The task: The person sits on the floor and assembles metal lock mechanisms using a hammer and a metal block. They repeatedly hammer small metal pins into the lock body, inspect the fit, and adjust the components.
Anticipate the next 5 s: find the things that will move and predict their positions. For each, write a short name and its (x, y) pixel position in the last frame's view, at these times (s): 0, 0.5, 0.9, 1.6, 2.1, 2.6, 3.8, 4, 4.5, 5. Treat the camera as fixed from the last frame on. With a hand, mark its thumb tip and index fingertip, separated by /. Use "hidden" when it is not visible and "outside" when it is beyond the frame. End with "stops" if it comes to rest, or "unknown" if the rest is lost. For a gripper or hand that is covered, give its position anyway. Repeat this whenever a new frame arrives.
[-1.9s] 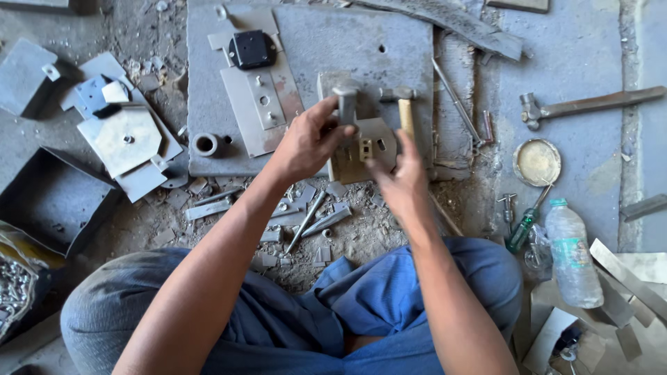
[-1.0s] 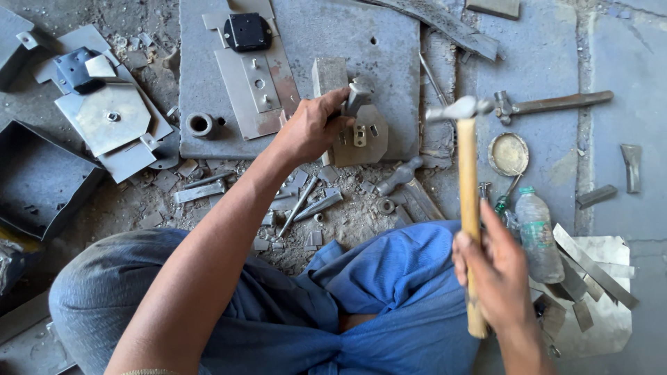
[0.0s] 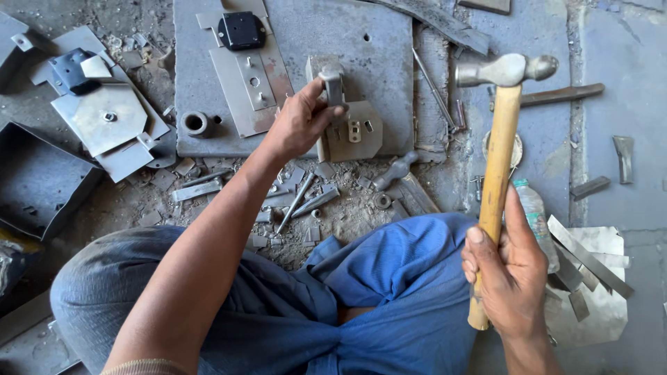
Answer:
ball-peen hammer with light wooden handle: (498, 167) (534, 175) (649, 315) (491, 188) (474, 199) (496, 200) (545, 187) (641, 240) (615, 295) (488, 194)
short steel chisel: (335, 92) (337, 97) (347, 105) (332, 84) (350, 94) (368, 89) (364, 88) (364, 89) (370, 103) (349, 80)
left hand: (339, 108)/(339, 85) (341, 114)/(338, 101) (343, 122)/(352, 104) (340, 103)/(336, 80) (361, 117)/(347, 87) (374, 114)/(364, 82) (371, 112)/(360, 80) (369, 113)/(358, 84) (371, 124)/(368, 91) (360, 104)/(347, 72)
right hand: (473, 233)/(504, 182) (503, 253)/(546, 196) (430, 221)/(443, 170) (471, 243)/(496, 195) (460, 252)/(482, 206) (478, 256)/(503, 209) (508, 255)/(559, 200) (591, 272)/(646, 233) (623, 302)/outside (468, 247)/(501, 200)

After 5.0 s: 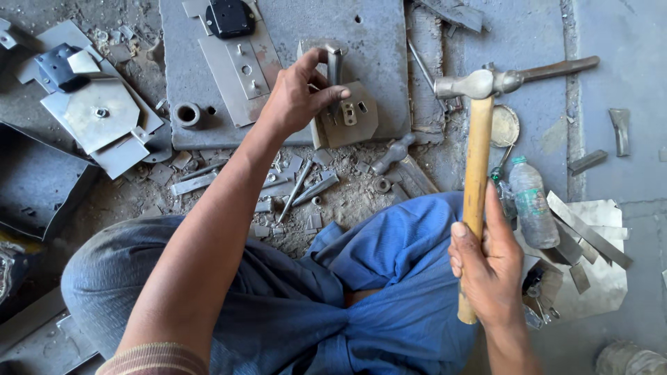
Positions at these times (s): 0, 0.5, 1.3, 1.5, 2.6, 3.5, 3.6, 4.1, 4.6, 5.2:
ball-peen hammer with light wooden handle: (475, 177) (606, 160) (474, 158) (462, 178) (544, 42) (385, 137) (385, 137) (423, 112) (374, 54) (339, 77)
short steel chisel: (333, 70) (339, 76) (321, 67) (324, 73) (340, 82) (328, 81) (328, 82) (261, 193) stops
octagonal slotted metal plate: (348, 114) (348, 114) (348, 114) (348, 114) (348, 114) (345, 130) (346, 131) (380, 111) (296, 38) (287, 33)
left hand: (346, 93)/(331, 62) (348, 99)/(336, 67) (329, 70)/(328, 48) (327, 78)/(328, 56) (340, 106)/(334, 92) (335, 94)/(325, 80) (335, 96)/(328, 82) (337, 150)/(323, 97) (285, 56)/(266, 29) (279, 44)/(260, 27)
right hand: (458, 229)/(488, 183) (553, 239)/(620, 176) (450, 215)/(472, 164) (450, 210)/(470, 166) (521, 30)/outside (361, 139)/(376, 131) (358, 141)/(375, 129) (387, 119)/(413, 111) (338, 78)/(360, 61) (335, 113)/(347, 69)

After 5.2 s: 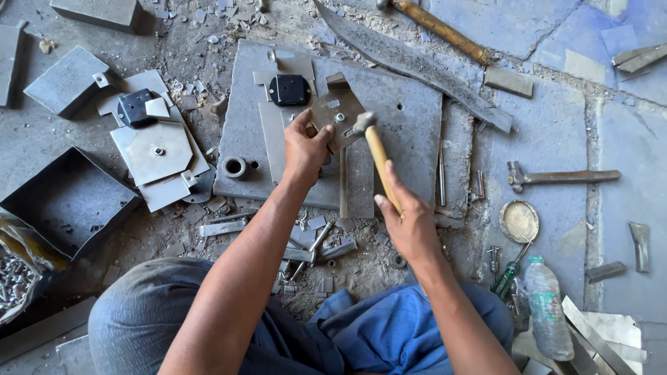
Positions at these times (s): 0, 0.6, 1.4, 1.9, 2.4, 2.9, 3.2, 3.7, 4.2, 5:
ball-peen hammer with light wooden handle: (382, 169) (398, 198) (412, 285) stops
octagonal slotted metal plate: (339, 117) (323, 110) (292, 136) (306, 159) (346, 184) (359, 189) (362, 194) (371, 197) (369, 198) (376, 202)
rectangular lock plate with black mechanism: (286, 117) (286, 117) (289, 119) (303, 140) (343, 167) (355, 175) (356, 180) (364, 182) (363, 183) (369, 187)
left hand: (330, 125)/(316, 108) (310, 114)/(298, 94) (266, 115)/(238, 101) (288, 139)/(278, 149) (330, 165)/(320, 161) (339, 169)/(340, 171) (347, 178)/(346, 174) (354, 193)/(350, 177) (346, 188)/(346, 180) (354, 201)/(351, 184)
right hand: (374, 196)/(390, 158) (383, 197)/(404, 163) (320, 176)/(315, 166) (333, 192)/(338, 160) (368, 181)/(360, 166) (385, 196)/(371, 176) (386, 195)/(373, 180) (389, 189)/(378, 180) (394, 196)/(382, 179) (394, 192)/(385, 179)

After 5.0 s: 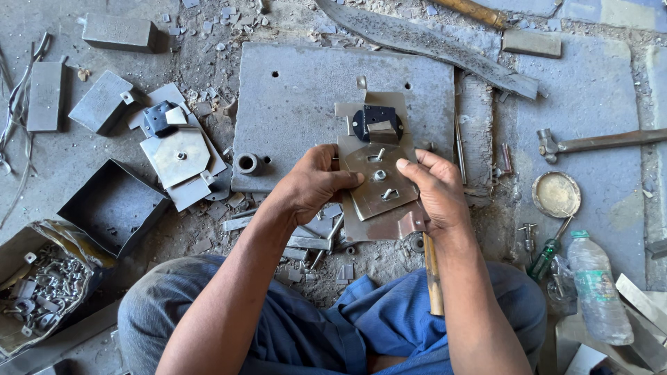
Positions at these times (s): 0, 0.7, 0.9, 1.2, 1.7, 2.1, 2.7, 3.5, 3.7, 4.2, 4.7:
left hand: (361, 176)/(361, 161) (363, 185)/(355, 164) (363, 186)/(356, 165) (363, 186)/(356, 164) (365, 181)/(361, 159) (370, 188)/(363, 163) (359, 162)/(358, 158) (362, 163)/(364, 158) (363, 163)/(363, 159) (367, 165)/(366, 159) (366, 159)/(366, 157)
right hand: (402, 163)/(393, 152) (403, 164)/(396, 153) (404, 165)/(397, 154) (403, 165)/(396, 153) (404, 163)/(398, 152) (408, 163)/(401, 157) (406, 177)/(399, 150) (411, 178)/(401, 151) stops

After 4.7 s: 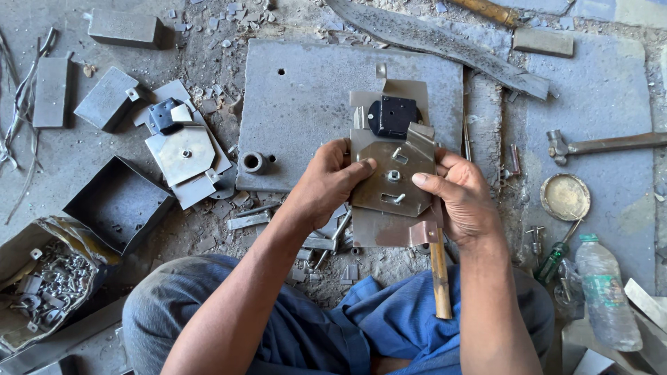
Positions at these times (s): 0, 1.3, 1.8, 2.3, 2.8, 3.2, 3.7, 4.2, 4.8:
octagonal slotted metal plate: (393, 176) (396, 178) (397, 179) (400, 181) (399, 182) (395, 178) (406, 180) stops
rectangular lock plate with black mechanism: (392, 160) (396, 159) (397, 159) (400, 160) (399, 161) (395, 160) (406, 160) stops
left hand: (372, 159)/(372, 158) (380, 179)/(375, 155) (381, 179)/(375, 154) (384, 188)/(377, 153) (384, 188)/(377, 155) (378, 171)/(376, 154) (392, 186)/(383, 152) stops
right hand: (419, 178)/(411, 151) (424, 163)/(416, 153) (425, 162)/(417, 152) (428, 162)/(422, 155) (427, 163)/(421, 155) (426, 174)/(419, 150) (432, 163)/(426, 153) stops

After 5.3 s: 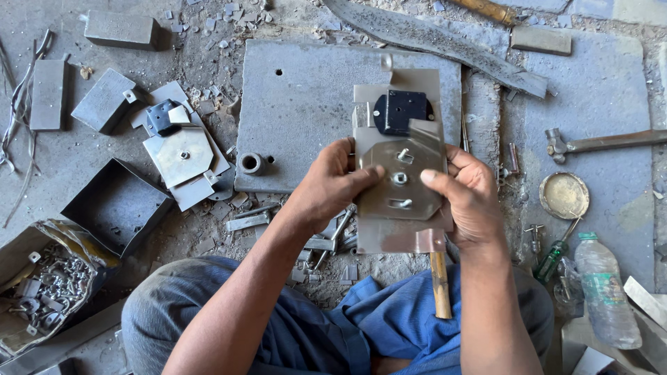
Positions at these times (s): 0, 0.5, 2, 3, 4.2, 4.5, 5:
octagonal slotted metal plate: (399, 178) (396, 177) (402, 175) (296, 117) (306, 130) stops
rectangular lock plate with black mechanism: (399, 160) (395, 161) (399, 159) (287, 106) (300, 117) (298, 118) (293, 120)
small thin metal piece: hidden hidden hidden hidden hidden (535, 97) (507, 116)
left hand: (381, 169)/(378, 156) (377, 163)/(377, 155) (381, 170)/(376, 152) (287, 122)/(277, 109) (307, 140)/(273, 129) stops
right hand: (428, 176)/(423, 149) (426, 179)/(419, 149) (429, 169)/(422, 149) (361, 155)/(388, 132) (533, 91)/(548, 97) (532, 103)/(537, 106) (510, 146)/(506, 135)

